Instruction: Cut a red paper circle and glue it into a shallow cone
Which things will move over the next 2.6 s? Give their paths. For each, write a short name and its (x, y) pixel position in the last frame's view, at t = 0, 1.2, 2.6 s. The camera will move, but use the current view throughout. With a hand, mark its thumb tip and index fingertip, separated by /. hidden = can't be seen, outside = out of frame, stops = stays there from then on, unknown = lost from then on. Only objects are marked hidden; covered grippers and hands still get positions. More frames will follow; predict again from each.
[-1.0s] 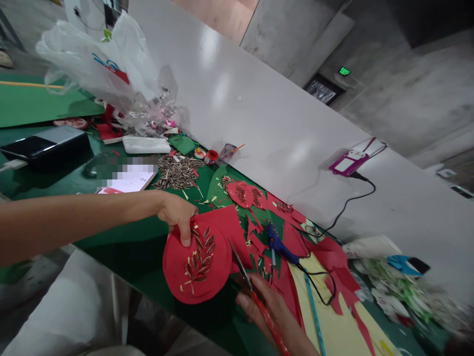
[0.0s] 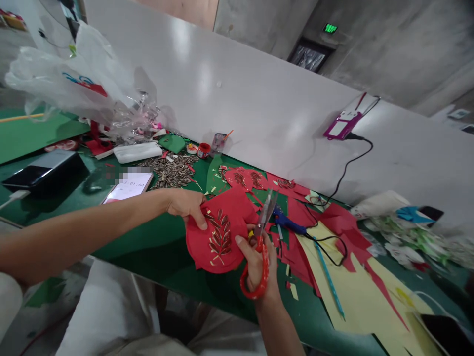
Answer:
red paper circle with seed leaf pattern: (218, 237) (212, 215) (212, 199)
scissors with red and yellow handles: (258, 243) (246, 239) (250, 253)
curved red paper offcut: (239, 208) (205, 261) (205, 263)
left hand: (206, 231)/(215, 224) (205, 208)/(206, 204) (205, 188)/(204, 184)
right hand: (237, 234)/(245, 226) (236, 226)/(237, 226) (240, 242)/(231, 237)

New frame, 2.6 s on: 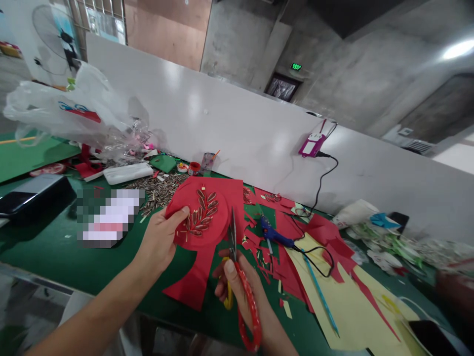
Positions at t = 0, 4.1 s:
red paper circle with seed leaf pattern: (200, 217) (201, 230)
scissors with red and yellow handles: (238, 269) (247, 259)
left hand: (193, 207)/(193, 203) (197, 217)/(202, 217)
right hand: (227, 258)/(220, 254) (232, 253)/(233, 256)

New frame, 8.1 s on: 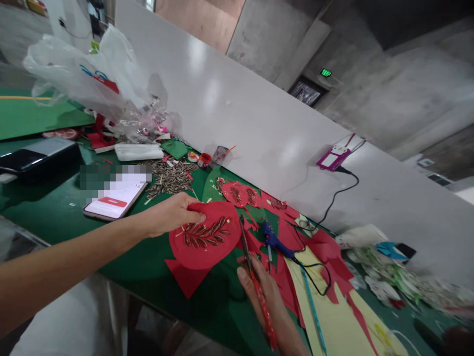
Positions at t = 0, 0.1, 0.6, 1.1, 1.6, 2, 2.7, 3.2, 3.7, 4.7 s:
red paper circle with seed leaf pattern: (205, 235) (205, 236) (205, 241) (204, 243) (201, 248) (200, 250) (202, 253) (203, 254) (203, 257) (200, 244)
curved red paper offcut: (187, 280) (187, 280) (186, 284) (186, 287) (187, 295) (187, 295) hidden hidden hidden (182, 291)
left hand: (211, 222)/(208, 227) (212, 223)/(208, 227) (211, 228)/(209, 232) (209, 228)/(207, 231) (209, 231)/(209, 233) (208, 234)/(209, 234) (210, 237)/(210, 237) (209, 239)/(211, 239) (210, 240)/(211, 239) (207, 232)/(212, 231)
right hand: (240, 268)/(238, 262) (239, 268)/(237, 263) (238, 265)/(236, 263) (238, 267)/(237, 270) (236, 273)/(236, 273) (238, 274)/(235, 277) (234, 273)/(233, 275) (232, 270)/(231, 271) (233, 269)/(228, 255) (240, 269)/(238, 272)

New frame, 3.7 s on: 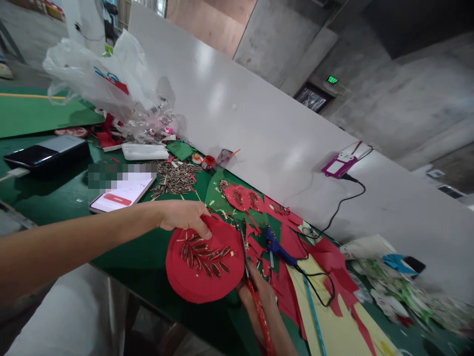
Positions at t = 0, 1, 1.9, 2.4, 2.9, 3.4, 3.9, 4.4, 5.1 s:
red paper circle with seed leaf pattern: (205, 259) (202, 246) (200, 248) (202, 253) (212, 236) (224, 210) (223, 208) (217, 216) (216, 214)
scissors with red and yellow handles: (252, 283) (253, 280) (250, 275) (248, 274) (267, 254) (256, 224) (250, 226) stops
curved red paper offcut: hidden (187, 289) (190, 292) (190, 297) (204, 273) stops
left hand: (213, 242)/(214, 241) (210, 234)/(215, 234) (209, 233)/(213, 232) (212, 239)/(215, 237) (216, 222)/(217, 221) (226, 202)/(223, 199) (223, 202)/(223, 199) (213, 205)/(215, 205) (211, 205)/(212, 202)
right hand: (234, 273)/(230, 259) (242, 274)/(239, 277) (244, 275)/(238, 269) (242, 271)/(236, 262) (256, 242)/(251, 241) (249, 214)/(247, 216) (237, 219)/(242, 219) (233, 224)/(239, 221) (240, 224)/(241, 217)

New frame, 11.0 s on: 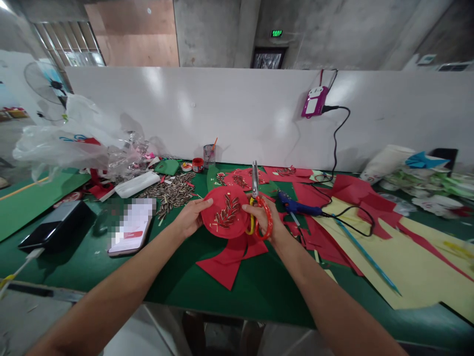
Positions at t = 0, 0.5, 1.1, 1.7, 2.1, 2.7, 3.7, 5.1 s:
red paper circle with seed leaf pattern: (226, 212) (230, 204) (228, 204) (234, 197) (230, 198) (228, 199) (208, 177) (247, 166)
scissors with red and yellow handles: (256, 201) (262, 200) (261, 201) (265, 201) (261, 202) (260, 204) (256, 206) (273, 200)
left hand: (214, 201)/(216, 202) (217, 204)/(216, 204) (216, 203)/(215, 204) (225, 209)/(226, 202) (230, 213)/(231, 205) (234, 211)/(230, 204) (215, 189)/(211, 183) (258, 177)/(250, 173)
right hand: (241, 204)/(246, 196) (246, 200)/(252, 193) (246, 200)/(250, 193) (250, 198)/(257, 193) (247, 199)/(256, 194) (245, 200)/(253, 196) (243, 203)/(244, 193) (260, 194)/(261, 189)

